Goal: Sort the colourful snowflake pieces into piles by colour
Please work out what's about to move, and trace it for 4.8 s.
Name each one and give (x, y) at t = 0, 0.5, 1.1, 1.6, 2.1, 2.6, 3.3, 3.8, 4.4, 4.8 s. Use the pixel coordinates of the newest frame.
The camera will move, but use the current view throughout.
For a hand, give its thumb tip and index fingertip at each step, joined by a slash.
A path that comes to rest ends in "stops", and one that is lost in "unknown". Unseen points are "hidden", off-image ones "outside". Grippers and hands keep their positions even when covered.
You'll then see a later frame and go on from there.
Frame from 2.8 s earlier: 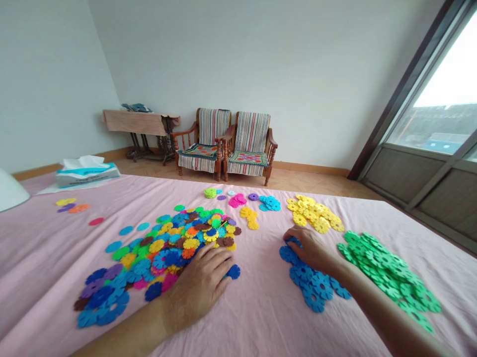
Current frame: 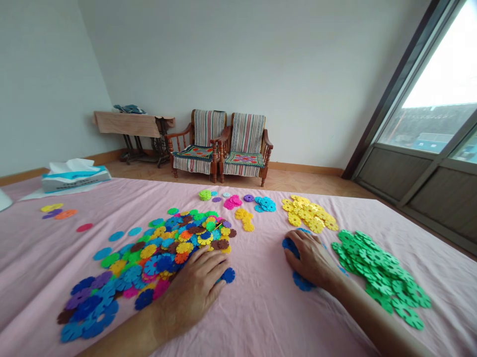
pile of large blue snowflake pieces: (300, 264) (303, 268) (311, 269) (316, 267) (303, 257) (303, 245) (303, 258) stops
left hand: (221, 279)/(234, 266) (220, 279)/(234, 266) (220, 280)/(234, 265) (221, 280)/(234, 265) (221, 279)/(234, 265) (225, 285)/(238, 277) (221, 287)/(232, 282) (212, 275)/(222, 271) (226, 290)/(233, 274) (225, 276)/(234, 258)
right hand: (287, 250)/(284, 242) (288, 241)/(295, 234) (289, 223)/(289, 230) (302, 219)/(298, 220) (310, 263)/(316, 242) (292, 277)/(285, 250) (294, 286)/(289, 261) (299, 284)/(295, 263) (281, 277)/(275, 264) (237, 237)/(230, 231)

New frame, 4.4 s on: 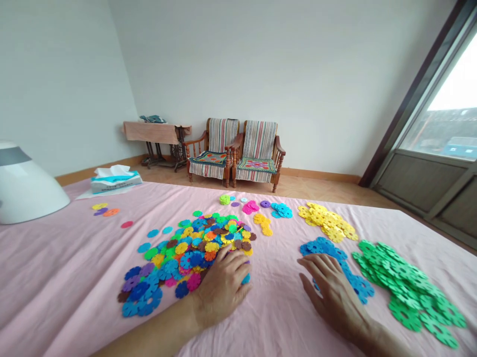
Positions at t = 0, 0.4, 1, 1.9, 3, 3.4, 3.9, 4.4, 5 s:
small yellow snowflake piece: hidden hidden hidden (257, 221) (271, 223) hidden hidden hidden hidden
small purple snowflake piece: hidden hidden hidden (247, 230) (247, 230) (247, 230) (247, 230) (246, 230) (236, 203)
left hand: (252, 286)/(258, 271) (251, 273)/(257, 258) (229, 270)/(240, 257) (229, 270)/(238, 260) (226, 263)/(235, 261) (226, 265)/(235, 262) stops
right hand: (304, 278)/(296, 266) (259, 239)/(252, 233) (244, 227)/(240, 229) (258, 226)/(256, 230) (275, 222)/(272, 224) (265, 224)/(261, 224) (252, 233)/(245, 231) (250, 230)/(247, 234) (241, 203)/(239, 205)

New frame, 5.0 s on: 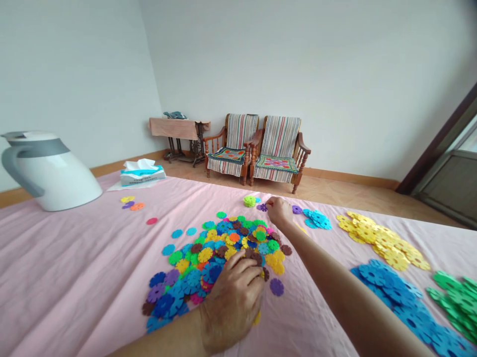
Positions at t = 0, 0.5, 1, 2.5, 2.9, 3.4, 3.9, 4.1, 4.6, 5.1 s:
small yellow snowflake piece: hidden hidden hidden hidden hidden hidden hidden hidden (268, 242) (269, 252)
left hand: (264, 288)/(272, 286) (264, 289)/(271, 290) (264, 286)/(274, 280) (265, 287)/(271, 287) (264, 287)/(273, 286) (264, 287)/(271, 288) (269, 296)/(275, 302) (269, 297)/(274, 303) (268, 300)/(271, 309) (268, 301)/(270, 310)
right hand: (270, 206)/(266, 208) (272, 214)/(267, 215) (265, 246)/(259, 238) (271, 231)/(265, 230) (272, 227)/(267, 223) (277, 230)/(270, 227) (275, 231)/(269, 226) (273, 234)/(268, 231) (271, 243)/(268, 243) (270, 256)/(266, 257)

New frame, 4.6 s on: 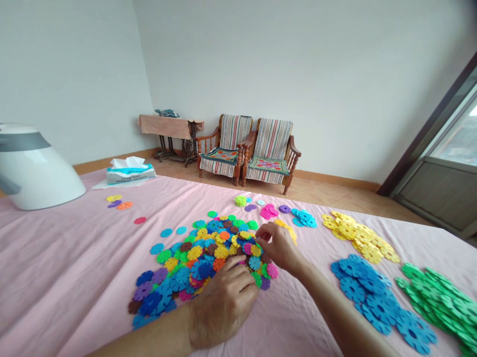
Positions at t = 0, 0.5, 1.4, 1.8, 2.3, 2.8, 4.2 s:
small yellow snowflake piece: (257, 240) (258, 249) (284, 236) hidden hidden hidden hidden
brown snowflake piece: (268, 255) (268, 255) (268, 255) (274, 248) (276, 249) (288, 239) (280, 267)
left hand: (254, 293)/(258, 302) (255, 295)/(257, 304) (255, 295)/(259, 302) (255, 295)/(259, 302) (256, 295)/(259, 303) (255, 294)/(258, 303) (258, 312)/(258, 319)
right hand: (260, 241)/(257, 241) (258, 253)/(255, 254) (280, 239)/(277, 239) (274, 251)/(275, 246) (277, 254)/(276, 248) (285, 240)/(282, 239) (279, 257)/(275, 257)

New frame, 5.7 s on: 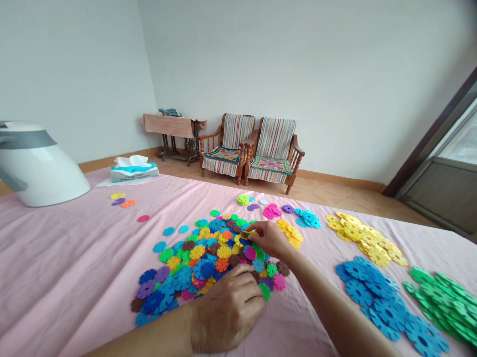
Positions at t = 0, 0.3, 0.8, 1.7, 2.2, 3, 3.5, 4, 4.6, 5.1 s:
brown snowflake piece: (283, 268) (283, 268) (283, 268) (283, 268) (298, 264) (329, 292) (325, 294) stops
small yellow snowflake piece: (247, 234) (258, 228) (292, 227) hidden hidden hidden hidden hidden hidden hidden
magenta snowflake piece: (279, 283) (279, 283) (279, 283) (279, 283) (279, 283) (279, 283) (279, 283) (284, 281) (284, 275) (276, 211)
left hand: (261, 310)/(259, 319) (261, 311)/(260, 318) (261, 310)/(263, 317) (261, 310)/(260, 318) (260, 309)/(262, 317) (261, 308)/(266, 315) (261, 308)/(268, 316) (261, 293)/(263, 302) (260, 297)/(260, 307) (256, 295)/(256, 302)
right hand: (252, 237)/(247, 234) (262, 225)/(259, 229) (292, 222)/(292, 228) (286, 266)/(280, 257) (300, 264)/(298, 266) (339, 289)/(326, 295) (323, 254)/(321, 258) (286, 286)/(282, 278) (288, 274)/(286, 273) (279, 211)/(279, 212)

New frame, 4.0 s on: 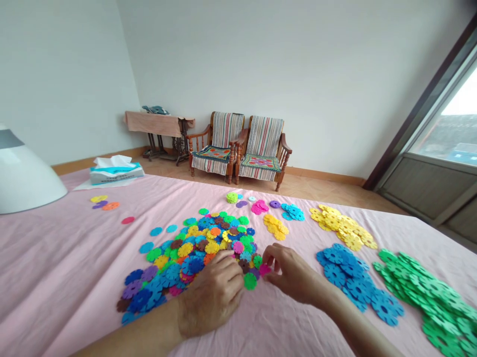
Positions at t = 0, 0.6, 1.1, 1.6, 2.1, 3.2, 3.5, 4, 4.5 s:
magenta snowflake piece: (265, 269) (265, 263) (262, 206) stops
magenta snowflake piece: (238, 247) (238, 247) (238, 247) (238, 247) (238, 246) (263, 206) stops
left hand: (245, 283)/(248, 291) (245, 287)/(245, 296) (241, 285)/(241, 292) (241, 285)/(239, 293) (233, 284)/(238, 293) (208, 245)/(217, 251) (211, 249)/(218, 256) stops
right hand: (270, 275)/(266, 268) (272, 264)/(270, 263) (266, 207)/(265, 208) (267, 210)/(263, 210) (239, 251)/(237, 245) (268, 207)/(265, 209) (265, 205)/(261, 206) (247, 222)/(238, 219) (252, 223)/(247, 220)

